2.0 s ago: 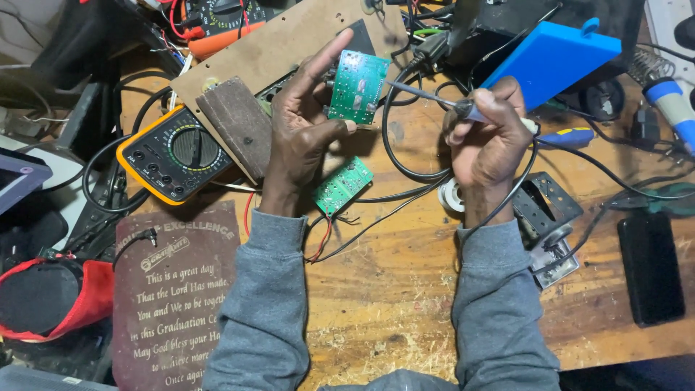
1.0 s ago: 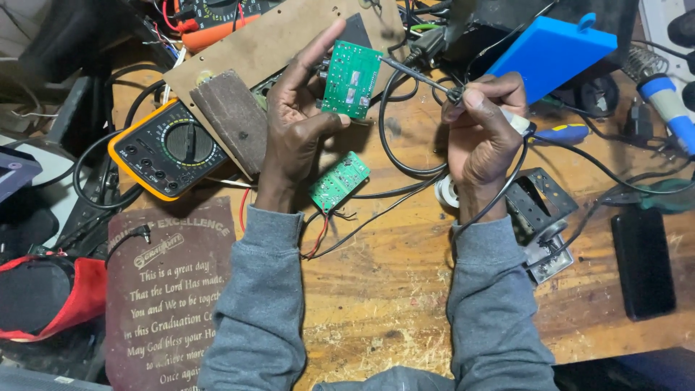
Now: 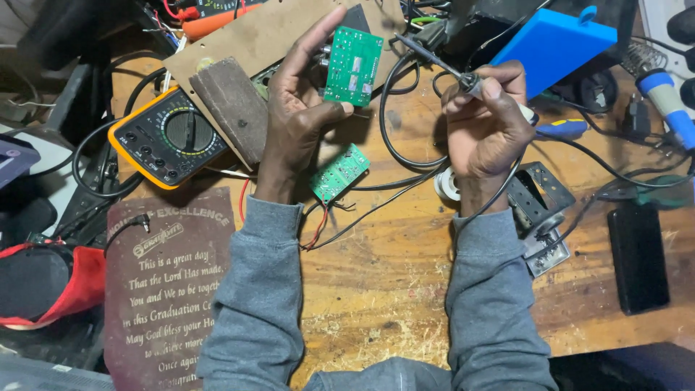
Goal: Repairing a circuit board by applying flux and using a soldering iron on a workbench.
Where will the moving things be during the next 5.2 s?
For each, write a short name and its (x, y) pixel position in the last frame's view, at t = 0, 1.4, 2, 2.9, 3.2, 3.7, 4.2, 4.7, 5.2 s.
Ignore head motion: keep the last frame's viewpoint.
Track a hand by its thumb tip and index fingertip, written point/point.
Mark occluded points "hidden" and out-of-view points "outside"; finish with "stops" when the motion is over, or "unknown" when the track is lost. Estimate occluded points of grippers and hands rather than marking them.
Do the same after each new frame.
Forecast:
soldering iron: (471, 84) (464, 197) (466, 197) (465, 191) (465, 194) (395, 262) (395, 265) (412, 232) (500, 188)
square green circuit board: (353, 66) (406, 248) (406, 248) (357, 214) (355, 214) (349, 209) stops
small tan power supply board with wires: (340, 173) (335, 238) (372, 288) (360, 284) (360, 284) (353, 292) (362, 276) (383, 308) (390, 308)
left hand: (345, 110)/(335, 16) (329, 253)/(337, 203) (357, 291)/(367, 271) (339, 218)/(343, 217) (325, 230)/(323, 204) (293, 304)/(285, 292) (348, 279)/(341, 251) (381, 263)/(381, 249) (353, 266)/(353, 246)
right hand: (484, 87)/(489, 80) (467, 199)/(460, 176) (466, 198)/(461, 176) (465, 191)/(457, 173) (460, 193)/(458, 173) (358, 314)/(363, 289) (364, 295)/(378, 268) (377, 257)/(397, 237) (439, 210)/(474, 190)

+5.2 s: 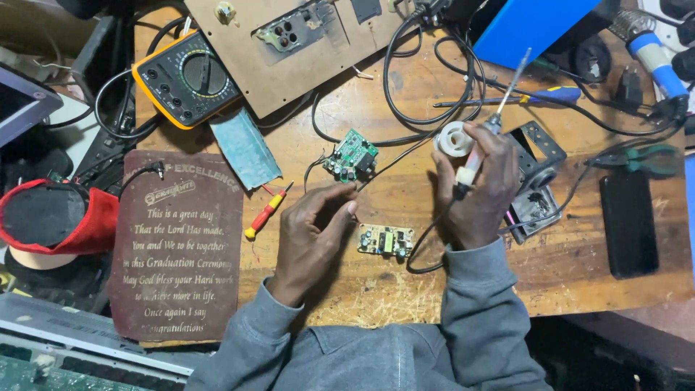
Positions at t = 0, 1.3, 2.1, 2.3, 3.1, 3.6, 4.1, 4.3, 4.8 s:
soldering iron: (491, 126) (427, 198) (415, 214) (415, 202) (415, 114) (471, 76) (444, 82) (439, 85) (417, 113)
square green circuit board: (352, 156) (352, 156) (352, 156) (352, 156) (371, 137) (409, 89) (387, 107) (383, 114) (384, 146)
white solder wire spool: (455, 140) (353, 242) (331, 272) (329, 269) (295, 236) (337, 136) (335, 143) (331, 148) (333, 169)
left hand: (352, 200)/(352, 184) (361, 258)/(352, 225) (363, 255)/(363, 261) (356, 253)/(360, 258) (326, 218)/(329, 216) (355, 102)/(352, 119) (340, 102)/(344, 114) (335, 104)/(337, 115) (344, 128)/(343, 137)
right hand: (435, 150)/(468, 130) (398, 229)/(420, 210) (384, 258)/(397, 242) (394, 220)/(401, 226) (386, 141)/(405, 132) (421, 102)/(467, 86) (397, 114)/(439, 95) (394, 112)/(439, 92) (400, 132)/(423, 120)

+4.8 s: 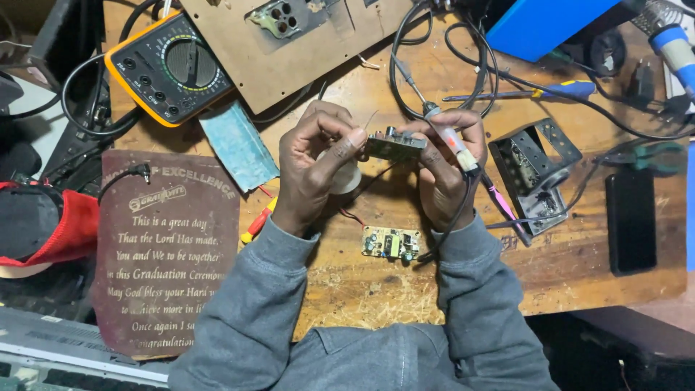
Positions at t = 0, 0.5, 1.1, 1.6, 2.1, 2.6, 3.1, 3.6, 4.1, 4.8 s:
soldering iron: (432, 112) (427, 113) (409, 130) (429, 133) (551, 202) (627, 291) (653, 304) (597, 264) (607, 274) (565, 378)
square green circuit board: (393, 146) (380, 155) (371, 160) (377, 157) (453, 224) (509, 338) (525, 355) (492, 313) (488, 313) (424, 344)
white solder wire spool: (341, 174) (330, 166) (306, 158) (301, 154) (326, 182) stops
left hand: (355, 130)/(352, 139) (375, 149)/(364, 153) (350, 137)/(342, 133) (338, 141)/(343, 133) (376, 232)/(373, 198) (440, 371)/(428, 318) outside/(460, 372) (444, 354)/(444, 318) (430, 367)/(433, 307) (377, 358)/(390, 292)
right hand: (414, 133)/(438, 119) (400, 127)/(420, 118) (373, 176)/(393, 139) (385, 176)/(421, 144) (471, 260)/(554, 224) (570, 341)/(601, 249) (537, 385)/(647, 358) (494, 331)/(603, 307) (595, 319)/(526, 274) outside/(592, 363)

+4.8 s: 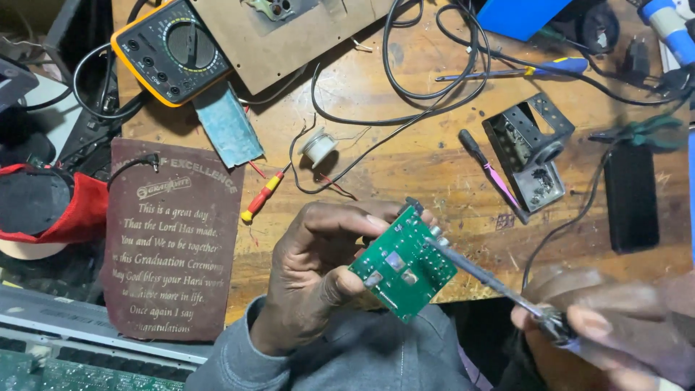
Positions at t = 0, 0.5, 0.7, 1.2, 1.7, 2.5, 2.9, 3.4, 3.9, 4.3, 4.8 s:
soldering iron: (554, 324) (532, 323) (525, 320) (519, 317) (636, 320) (530, 191) (471, 163) (478, 159) (502, 177) (469, 198) (464, 160)
square green circuit board: (403, 264) (406, 262) (404, 260) (401, 257) (396, 259) (412, 218) (429, 189) (428, 181) stops
white solder wire spool: (319, 148) (319, 148) (319, 148) (319, 148) (319, 148) (319, 148) (319, 148) (319, 148) (325, 159) (329, 168) (335, 180)
left hand: (359, 277)/(375, 228) (366, 284)/(381, 232) (362, 281)/(379, 229) (362, 282)/(375, 229) (343, 260)/(373, 217) (380, 233)/(384, 192) (397, 222)/(399, 194) (286, 188)/(276, 174) (345, 149)/(342, 127) (392, 230)/(400, 228) (376, 173)/(366, 174)
right hand: (586, 358)/(581, 308) (549, 309)/(485, 320) (548, 306)/(482, 312) (553, 347)/(547, 306) (671, 336)/(613, 320) (546, 243)/(511, 197) (422, 213)/(451, 168) (424, 193)/(458, 168) (493, 197)/(490, 189) (429, 234)/(458, 211) (428, 185)/(438, 169)

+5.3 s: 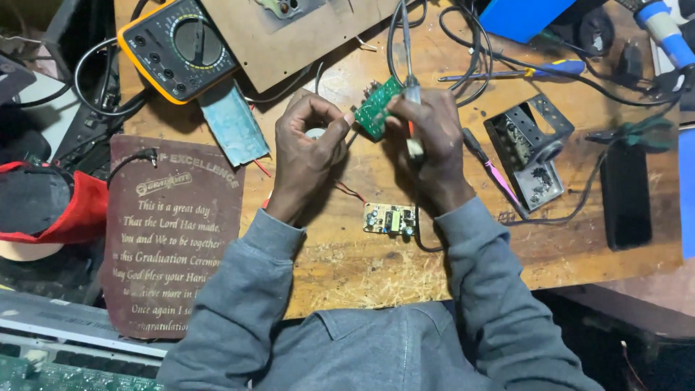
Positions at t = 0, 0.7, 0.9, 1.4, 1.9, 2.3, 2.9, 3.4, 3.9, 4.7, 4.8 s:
soldering iron: (413, 92) (461, 132) (458, 140) stops
square green circuit board: (379, 109) (391, 99) stops
white solder wire spool: (317, 136) (336, 128) (341, 140) (340, 145) stops
left hand: (349, 115)/(340, 122) (365, 121)/(359, 127) (372, 128)/(364, 133) stops
right hand: (385, 118)/(386, 106) (488, 139)/(469, 117) (476, 141)/(469, 128) (478, 137)/(474, 136) stops

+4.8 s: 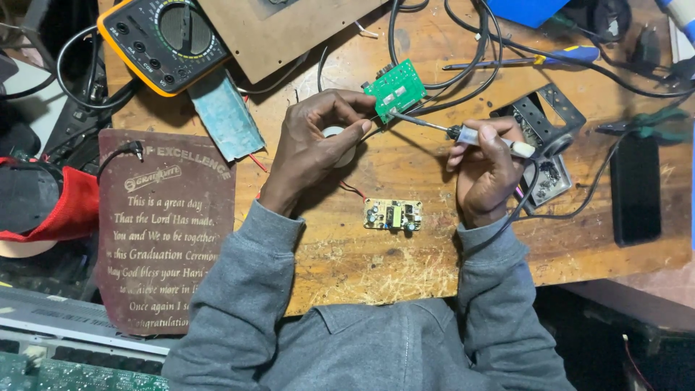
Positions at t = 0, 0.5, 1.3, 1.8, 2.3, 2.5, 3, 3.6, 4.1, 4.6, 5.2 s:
soldering iron: (463, 134) (458, 135) (457, 136) (461, 134) (456, 133) (456, 133) (548, 108) (427, 180) (433, 161) (421, 141) (436, 75)
small tan power supply board with wires: (392, 214) (392, 214) (392, 214) (392, 214) (392, 214) (392, 214) (392, 214) (385, 216) (386, 214) (391, 214) (380, 194)
white solder wire spool: (337, 141) (338, 139) (337, 140) (337, 141) (338, 141) (338, 141) (334, 158) (303, 141) stops
left hand: (372, 123)/(365, 125) (376, 125)/(368, 128) (377, 124)/(369, 127) (370, 122)/(363, 127) (373, 123)/(366, 126) (373, 124)/(368, 126) (348, 113)/(343, 121) (327, 194)/(322, 192) (372, 171)/(377, 162) (393, 171)/(398, 166) (369, 130)/(364, 132)
right hand: (487, 128)/(479, 126) (481, 129)/(478, 129) (481, 129)/(479, 129) (484, 128)/(479, 126) (481, 128)/(478, 126) (479, 127)/(478, 127) (565, 128)/(572, 102) (400, 209)/(409, 188) (407, 180)/(411, 167) (400, 161)/(405, 150) (408, 111)/(418, 84)

